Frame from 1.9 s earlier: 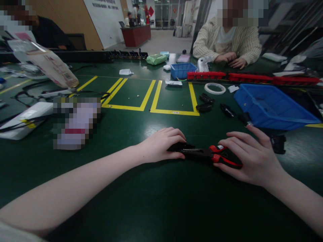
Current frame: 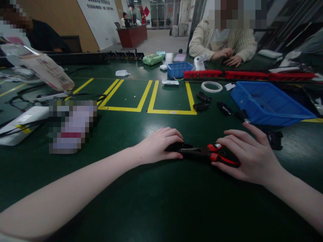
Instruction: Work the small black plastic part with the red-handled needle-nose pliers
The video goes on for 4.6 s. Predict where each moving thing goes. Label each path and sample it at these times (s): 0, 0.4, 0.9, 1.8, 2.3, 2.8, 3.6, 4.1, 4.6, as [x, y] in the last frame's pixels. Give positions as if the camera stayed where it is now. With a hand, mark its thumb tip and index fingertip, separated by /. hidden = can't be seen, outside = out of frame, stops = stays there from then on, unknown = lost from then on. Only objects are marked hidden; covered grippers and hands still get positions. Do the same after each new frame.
right hand: [214, 158]/[217, 143] [214, 158]/[216, 145] [212, 158]/[215, 144] [214, 157]/[216, 143] [213, 159]/[215, 145] [213, 160]/[217, 145] [213, 163]/[215, 148] stops

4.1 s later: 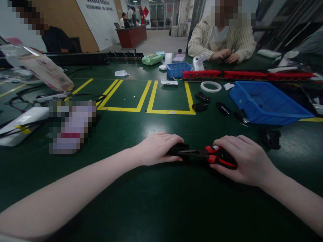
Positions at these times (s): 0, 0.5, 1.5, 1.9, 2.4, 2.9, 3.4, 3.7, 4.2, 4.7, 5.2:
red-handled needle-nose pliers: [209, 155] [206, 156] [209, 156] [207, 156] [208, 156] [209, 155] [209, 155] [210, 155] [212, 155] [214, 158] [215, 158]
left hand: [181, 161]/[183, 146] [182, 163]/[182, 147] [183, 164]/[182, 148] [181, 163]/[182, 148] [182, 163]/[183, 148] [183, 163]/[182, 149] [182, 164]/[185, 146] [182, 162]/[190, 145] [188, 166]/[188, 146] [188, 166]/[192, 153] [188, 165]/[196, 151]
right hand: [211, 163]/[213, 146] [209, 164]/[212, 148] [211, 162]/[212, 147] [209, 162]/[211, 147] [211, 162]/[212, 147] [211, 161]/[214, 146] [211, 162]/[212, 147] [212, 162]/[213, 147] [214, 163]/[213, 150] [215, 164]/[215, 151] [216, 168]/[214, 153]

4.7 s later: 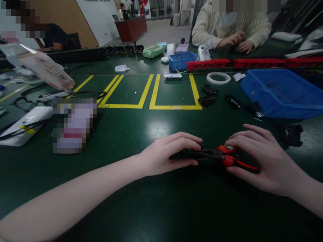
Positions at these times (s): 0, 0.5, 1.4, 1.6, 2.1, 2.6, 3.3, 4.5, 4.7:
left hand: [197, 167]/[201, 152] [197, 166]/[206, 152] [195, 167]/[204, 154] [194, 166]/[204, 154] [193, 164]/[204, 155] [192, 168]/[197, 158] [191, 161]/[193, 146] stops
right hand: [226, 164]/[225, 150] [228, 168]/[225, 151] [231, 169]/[227, 150] [232, 169]/[227, 150] [233, 171]/[228, 150] [229, 167]/[225, 151] [223, 163]/[223, 147] stops

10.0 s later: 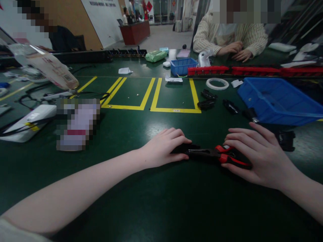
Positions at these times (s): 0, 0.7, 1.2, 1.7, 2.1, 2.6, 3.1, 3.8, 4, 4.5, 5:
left hand: [188, 158]/[191, 144] [188, 158]/[191, 143] [190, 162]/[194, 137] [192, 169]/[192, 131] [189, 169]/[195, 139] [190, 170]/[193, 140] [189, 170]/[193, 143] [189, 170]/[191, 147] [188, 169]/[193, 146] [188, 165]/[197, 141] [189, 167]/[194, 137]

